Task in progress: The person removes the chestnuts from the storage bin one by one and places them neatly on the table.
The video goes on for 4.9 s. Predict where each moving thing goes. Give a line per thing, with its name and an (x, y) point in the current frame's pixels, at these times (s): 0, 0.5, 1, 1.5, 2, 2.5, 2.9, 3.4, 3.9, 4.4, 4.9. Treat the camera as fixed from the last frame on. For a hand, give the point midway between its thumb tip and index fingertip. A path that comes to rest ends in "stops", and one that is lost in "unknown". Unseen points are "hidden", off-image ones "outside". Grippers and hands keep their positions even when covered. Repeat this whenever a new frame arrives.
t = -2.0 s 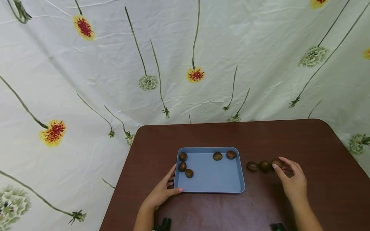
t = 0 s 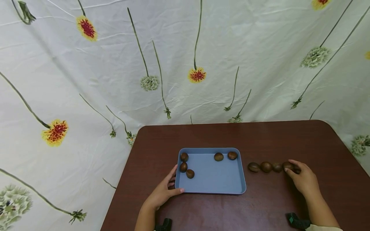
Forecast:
right hand: (280, 163) (283, 163) (281, 163) (269, 161) (254, 159) (235, 160) (226, 158) (223, 155) stops

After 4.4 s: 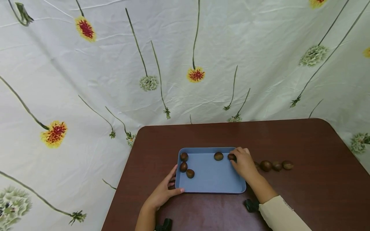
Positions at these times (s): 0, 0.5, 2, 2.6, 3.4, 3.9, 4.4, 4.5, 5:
brown chestnut: (232, 157) (231, 156) (250, 161) (257, 172) (254, 180) stops
right hand: (223, 156) (221, 155) (242, 159) (247, 168) (246, 178) stops

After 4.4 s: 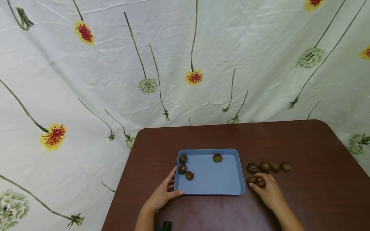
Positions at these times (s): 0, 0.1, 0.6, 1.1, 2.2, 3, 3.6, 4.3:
right hand: (244, 180) (245, 180) (245, 179) (249, 175) (230, 170) (215, 161) (211, 159) (209, 162)

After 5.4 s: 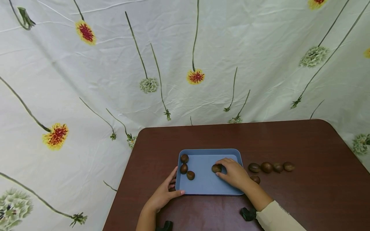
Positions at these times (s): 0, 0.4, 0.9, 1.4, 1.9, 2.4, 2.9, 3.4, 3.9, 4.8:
brown chestnut: (217, 168) (219, 166) (221, 161) (233, 160) (252, 163) (267, 171) (271, 180) stops
right hand: (208, 168) (209, 165) (211, 161) (222, 159) (243, 161) (257, 169) (261, 179) stops

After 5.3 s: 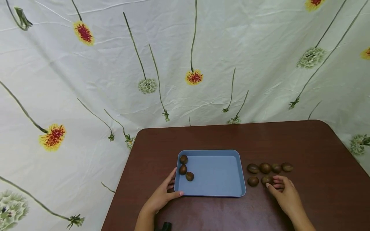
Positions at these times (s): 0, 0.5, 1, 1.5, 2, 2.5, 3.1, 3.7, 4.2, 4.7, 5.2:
right hand: (262, 180) (262, 181) (252, 180) (238, 181) (217, 183) (198, 180) (186, 175) (184, 175) (182, 177) (184, 178) (188, 178)

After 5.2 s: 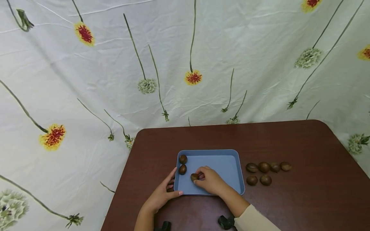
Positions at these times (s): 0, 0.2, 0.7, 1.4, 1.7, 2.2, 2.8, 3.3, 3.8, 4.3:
brown chestnut: (195, 177) (198, 177) (215, 176) (251, 176) (263, 179) (275, 179) (278, 180) stops
right hand: (187, 178) (190, 178) (206, 177) (243, 175) (255, 178) (267, 178) (271, 178) (270, 177) (271, 177) (276, 178)

